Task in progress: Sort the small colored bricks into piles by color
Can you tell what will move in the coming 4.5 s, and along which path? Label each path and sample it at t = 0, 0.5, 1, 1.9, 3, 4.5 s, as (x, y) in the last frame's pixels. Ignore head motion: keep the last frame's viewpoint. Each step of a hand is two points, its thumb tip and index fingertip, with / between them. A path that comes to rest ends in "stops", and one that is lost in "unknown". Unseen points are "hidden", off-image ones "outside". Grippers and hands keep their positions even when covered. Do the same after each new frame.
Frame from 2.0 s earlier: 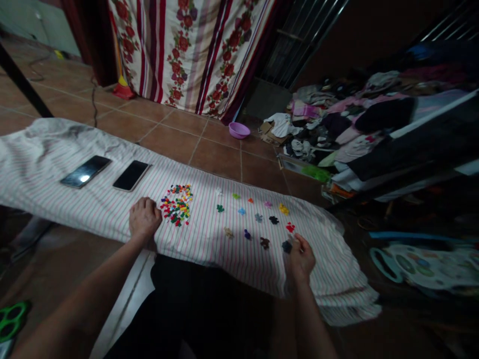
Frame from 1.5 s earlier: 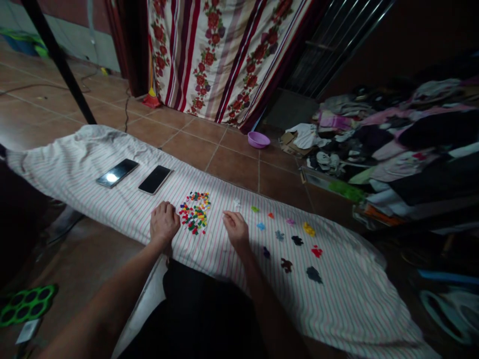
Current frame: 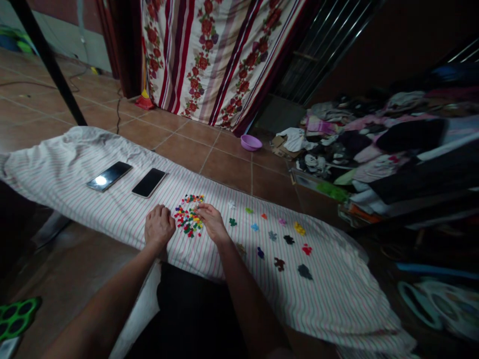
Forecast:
dark gray brick: (195, 208) (221, 225) (299, 270) (302, 274) hidden hidden
right hand: (196, 210)/(199, 207) (223, 228)/(224, 224) (300, 274)/(297, 268) (303, 282)/(300, 278) (197, 207)/(191, 204) (192, 204)/(188, 202)

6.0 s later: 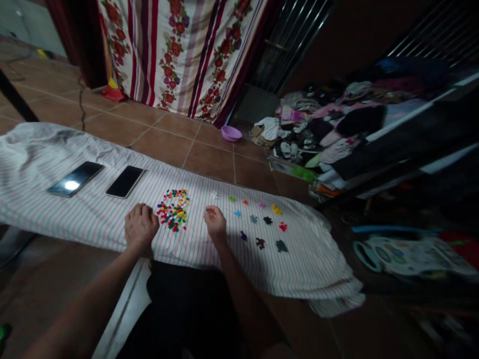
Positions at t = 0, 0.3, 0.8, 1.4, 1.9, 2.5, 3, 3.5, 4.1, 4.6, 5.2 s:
heap of mixed colored bricks: (174, 209) (174, 209) (174, 209) (174, 209) (174, 209) (174, 209) (174, 209) (174, 209) (177, 202) stops
dark gray brick: hidden (243, 225) (283, 248) (285, 250) (287, 249) hidden hidden hidden hidden hidden hidden
left hand: (152, 214)/(151, 211) (153, 214)/(151, 211) (153, 215)/(151, 211) (153, 215)/(152, 211) (152, 214)/(151, 211) (152, 214)/(152, 210) (152, 213)/(152, 208) (166, 222)/(158, 208) (185, 213)/(179, 199) (191, 219)/(192, 207) (177, 218)/(179, 205)

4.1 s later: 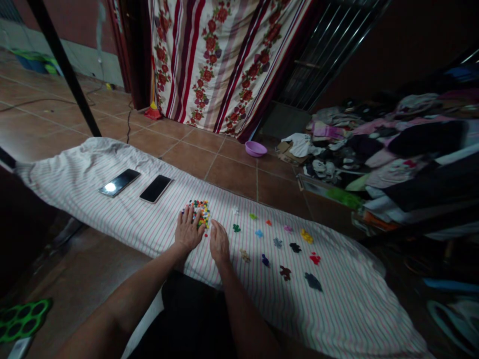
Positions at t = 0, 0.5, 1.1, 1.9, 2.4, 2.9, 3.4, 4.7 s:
left hand: (204, 225)/(199, 211) (209, 232)/(211, 220) (196, 229)/(199, 217) (193, 227)/(193, 213) stops
right hand: (214, 228)/(210, 221) (216, 227)/(211, 221) (216, 227)/(210, 222) (211, 228)/(209, 219) (197, 223)/(196, 213) (197, 218)/(195, 209) (204, 211)/(200, 210) (218, 217)/(215, 214)

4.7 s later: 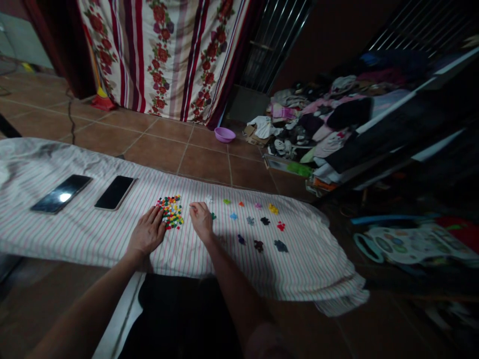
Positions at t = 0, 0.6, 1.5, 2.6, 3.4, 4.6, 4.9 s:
gray brick: (191, 205) (249, 217) (253, 219) hidden hidden hidden hidden
orange brick: hidden hidden hidden hidden (179, 217) (190, 213) (194, 215)
right hand: (192, 209)/(188, 206) (251, 219)/(248, 216) (258, 223)/(252, 218) (209, 219)/(202, 216) (180, 219)/(179, 217) (192, 217)/(189, 214) (197, 219)/(193, 216)

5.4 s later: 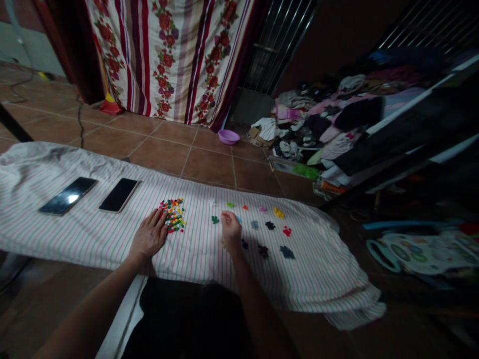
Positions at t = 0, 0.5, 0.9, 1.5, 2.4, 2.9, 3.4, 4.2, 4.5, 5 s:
orange brick: (223, 213) (249, 207) (248, 207) hidden hidden hidden hidden hidden hidden hidden
orange brick: hidden hidden hidden hidden hidden hidden hidden (176, 209) (176, 210) (188, 210)
right hand: (224, 217)/(221, 215) (252, 209)/(247, 206) (251, 210)/(245, 205) (224, 204)/(219, 201) (183, 218)/(177, 212) (181, 220)/(174, 214) (180, 216)/(175, 211) (177, 208)/(176, 209) (178, 210)/(175, 210) (191, 212)/(188, 210)

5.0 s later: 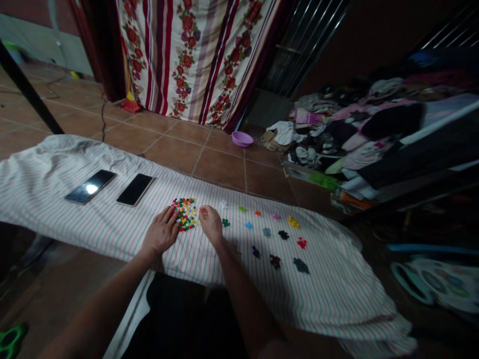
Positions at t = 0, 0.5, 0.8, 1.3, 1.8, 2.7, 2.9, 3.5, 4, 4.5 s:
orange brick: (200, 210) (246, 210) (262, 212) (261, 212) (260, 212) hidden hidden hidden hidden hidden
right hand: (202, 213)/(199, 211) (248, 212)/(244, 209) (264, 212)/(260, 210) (264, 214)/(259, 211) (264, 212)/(259, 209) (237, 205)/(231, 201) (212, 204)/(206, 201) (193, 201)/(187, 201) stops

